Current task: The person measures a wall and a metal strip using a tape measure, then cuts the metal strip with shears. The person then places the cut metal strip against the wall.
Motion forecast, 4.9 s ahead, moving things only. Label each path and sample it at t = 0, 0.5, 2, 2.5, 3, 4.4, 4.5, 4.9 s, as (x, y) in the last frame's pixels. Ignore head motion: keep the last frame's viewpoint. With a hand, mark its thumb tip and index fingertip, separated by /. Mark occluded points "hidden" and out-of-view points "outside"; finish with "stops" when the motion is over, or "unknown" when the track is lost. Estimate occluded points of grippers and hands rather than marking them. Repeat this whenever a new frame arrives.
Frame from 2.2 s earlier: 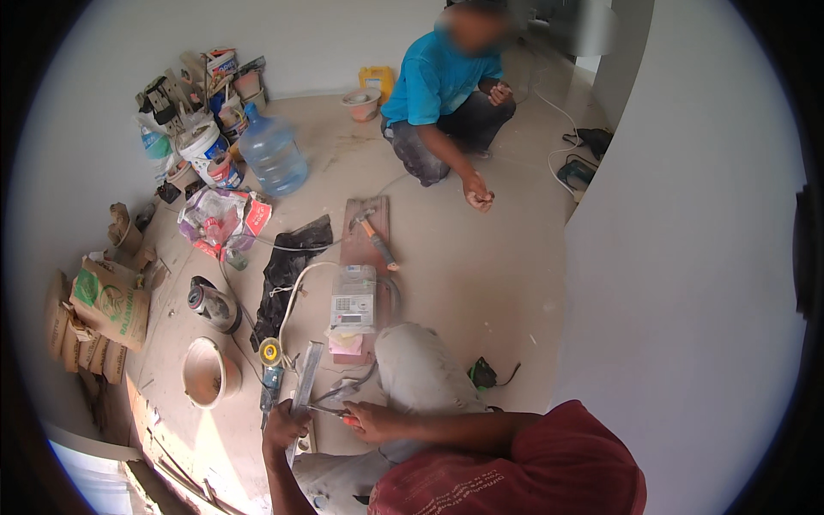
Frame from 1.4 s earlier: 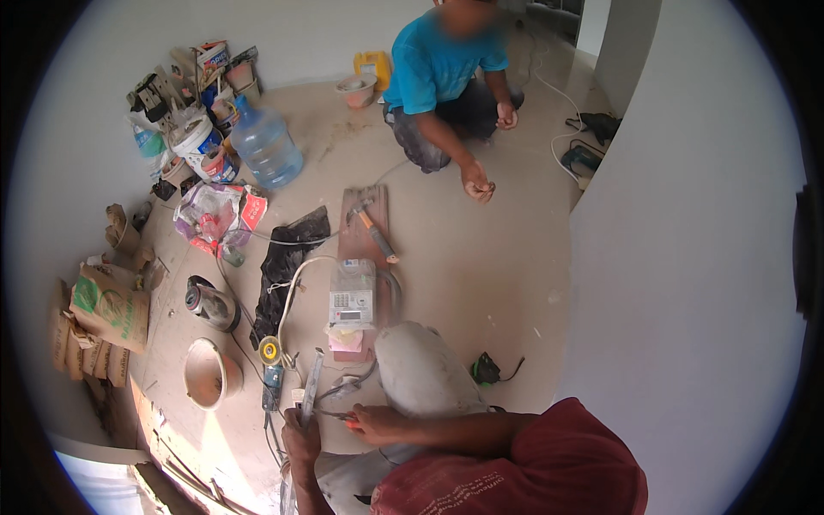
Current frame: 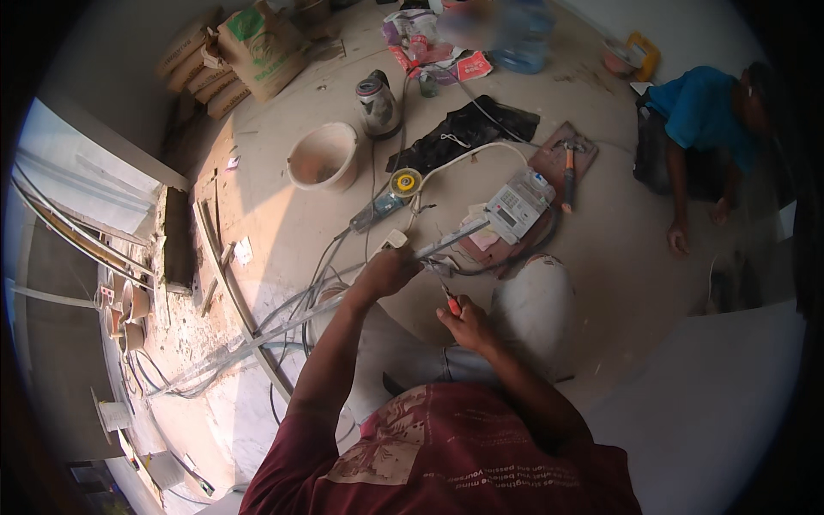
long silver metal strip: (303, 318) (299, 325) (300, 312) (309, 299) stops
orange-handled metal shears: (449, 299) (446, 297) (436, 287) (437, 276) (435, 270) (439, 275) stops
left hand: (419, 268)/(411, 259) (419, 266)/(410, 262) (415, 262)/(403, 253) (413, 249)/(402, 247) (414, 244)/(401, 242) (416, 254)/(402, 245) stops
right hand: (438, 311)/(452, 305) (434, 309)/(452, 312) (428, 301)/(446, 297) (433, 285)/(445, 284) (429, 282)/(439, 270) (435, 283)/(448, 287) (433, 283)/(446, 287) (428, 288)/(440, 287)

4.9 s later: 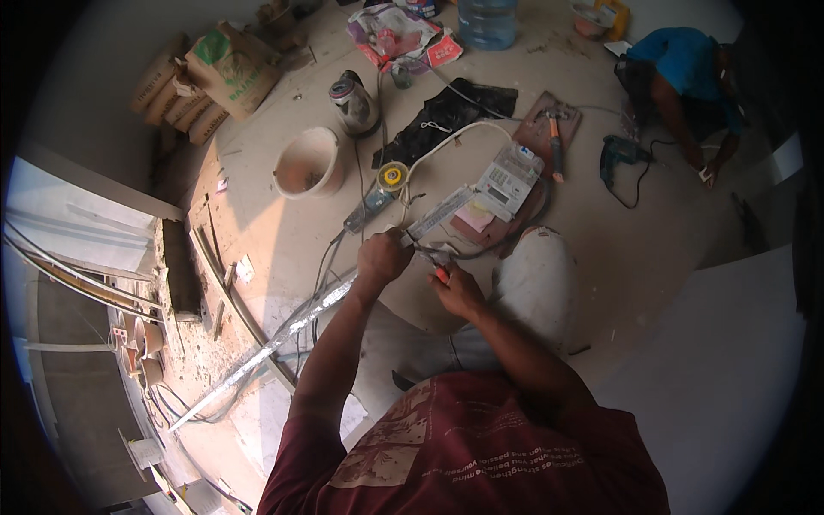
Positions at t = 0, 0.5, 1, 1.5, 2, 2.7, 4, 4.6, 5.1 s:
long silver metal strip: (313, 310) (313, 308) (309, 307) (312, 315) (312, 313) (297, 334) (234, 402) (183, 461) (186, 466)
orange-handled metal shears: (436, 268) (434, 267) (434, 277) (429, 267) (430, 270) (431, 276) (363, 277) (192, 380) (202, 393)
left hand: (410, 249)/(398, 237) (408, 249)/(398, 238) (401, 242)/(390, 235) (409, 252)/(399, 243) (407, 254)/(397, 244) (411, 272)/(401, 262) (357, 342)/(313, 320) (203, 447)/(183, 447) (211, 456)/(194, 454)
right hand: (428, 278)/(441, 275) (428, 283)/(437, 268) (429, 291)/(436, 275) (424, 281)/(432, 271) (425, 278)/(437, 279) (422, 286)/(433, 282) (376, 308)/(353, 301) (247, 454)/(231, 439) (249, 469)/(232, 447)

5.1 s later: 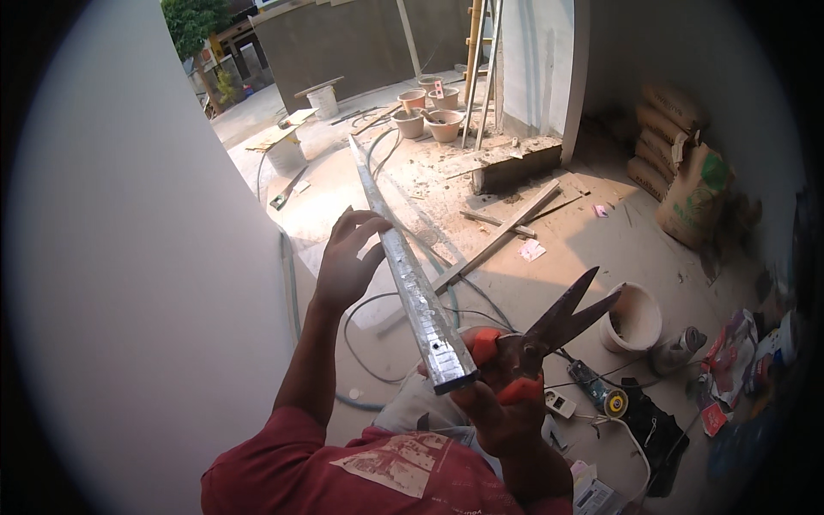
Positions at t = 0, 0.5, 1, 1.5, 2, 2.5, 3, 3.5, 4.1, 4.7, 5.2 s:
long silver metal strip: (390, 238) (390, 228) (464, 271) (481, 294) (497, 325) (514, 330) (485, 275) (491, 317) (513, 402) (554, 439) (490, 382)
orange-handled metal shears: (532, 345) (528, 382) hidden hidden hidden hidden hidden hidden hidden outside outside
left hand: (385, 247)/(387, 227) (406, 272)/(407, 249) (534, 378)/(537, 369) (580, 448)/(588, 432) (447, 251)/(437, 251) (424, 230)/(433, 232) (519, 304)/(518, 304) (540, 381)/(545, 380) (347, 223)/(356, 233) (348, 262)/(360, 277) (396, 297)/(408, 313)
right hand: (452, 390)/(455, 348) (491, 401)/(501, 376) (542, 475)/(554, 472) (619, 457)/(608, 436) (599, 472)/(591, 458) outside/(634, 506) (695, 485)/(706, 488) (612, 400)/(615, 424) (644, 485)/(643, 499) (642, 470)/(639, 484) (576, 385)/(584, 386)

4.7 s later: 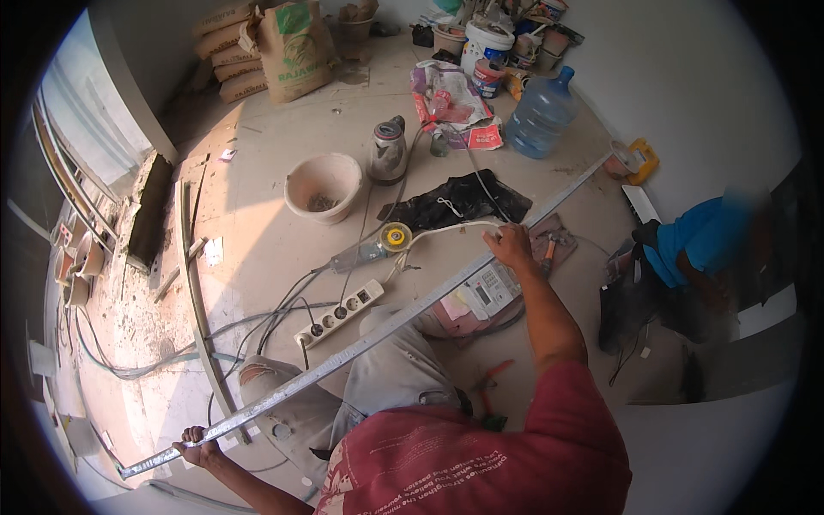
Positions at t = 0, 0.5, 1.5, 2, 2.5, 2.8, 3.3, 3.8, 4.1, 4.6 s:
long silver metal strip: (397, 322) (311, 363) (293, 372) (288, 372) (291, 366) (290, 367) (298, 366) (298, 366) (299, 364) (313, 357)
left hand: (170, 442)/(184, 439) (203, 419)/(220, 416) (208, 405)/(227, 405) (211, 401)/(230, 401) (213, 398)/(229, 391) (174, 431)/(189, 423) (180, 425)/(198, 424) stops
right hand: (487, 235)/(502, 240) (340, 293)/(346, 282) (237, 347)/(233, 327) (229, 347)/(224, 329) (241, 376)/(233, 347) (219, 345)/(217, 320) (220, 328)/(215, 310) (241, 327)/(239, 311) (256, 325)/(252, 311) (257, 330)/(252, 317)

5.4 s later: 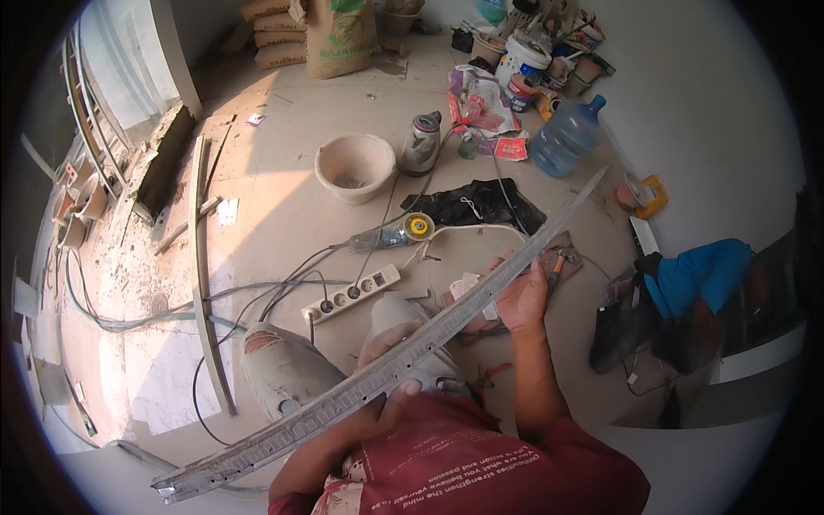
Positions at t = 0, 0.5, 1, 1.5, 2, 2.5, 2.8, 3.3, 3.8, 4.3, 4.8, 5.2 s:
long silver metal strip: (431, 337) (526, 323) (497, 312) (425, 299) (418, 286) (398, 266) (396, 265) (353, 306) (352, 312) (349, 311) (407, 302) (433, 315)
left hand: (413, 383)/(397, 332) (457, 413)/(469, 372) (390, 496)/(375, 458) (111, 463)/(133, 472) (98, 415)/(121, 439) (60, 420)/(61, 372) (172, 339)/(209, 312) (98, 373)/(107, 383) (100, 377)/(95, 366) (98, 375)/(92, 362) (162, 372)/(178, 376) (310, 431)/(282, 349)
right hand: (538, 254)/(511, 249) (595, 219)/(571, 211) (566, 208)/(560, 211) (551, 172)/(551, 164) (490, 200)/(489, 184) (454, 221)/(472, 235) (305, 285)/(339, 289) (491, 183)/(483, 193) (496, 189)/(485, 201) (467, 210)/(464, 220) (494, 275)/(481, 277) (515, 255)/(506, 248)

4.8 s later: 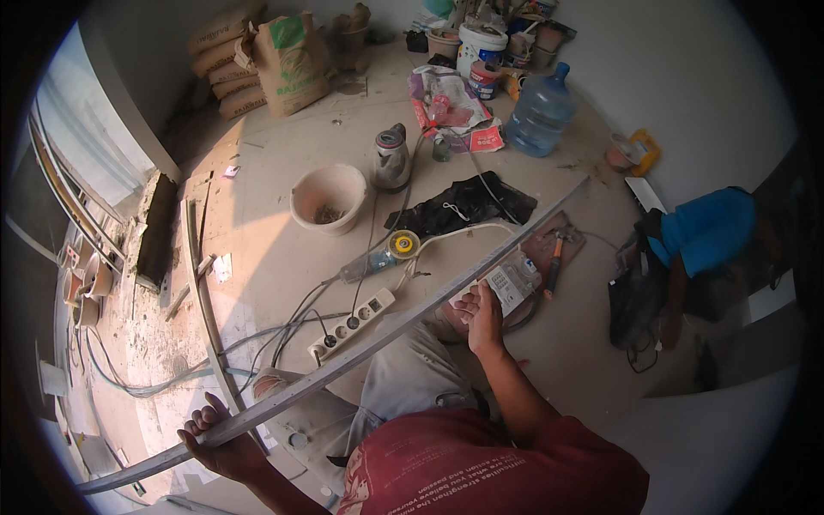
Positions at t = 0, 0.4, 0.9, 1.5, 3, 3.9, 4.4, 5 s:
long silver metal strip: (393, 330) (409, 344) (511, 345) (559, 319) (556, 274) (586, 270) (566, 273) (550, 258)
left hand: (182, 428)/(196, 430) (304, 467)/(273, 397) (384, 486)/(338, 437) (447, 440)/(446, 389) (496, 371)/(469, 335) (526, 380)/(511, 353) (509, 369)/(484, 340) (488, 336)/(452, 312)
right hand: (480, 284)/(469, 288) (494, 262)/(485, 256) (592, 210)/(551, 205) (594, 216)/(558, 213) (590, 183)/(569, 182) (597, 182)/(583, 183) (589, 184)/(569, 185) (584, 195)/(566, 197)

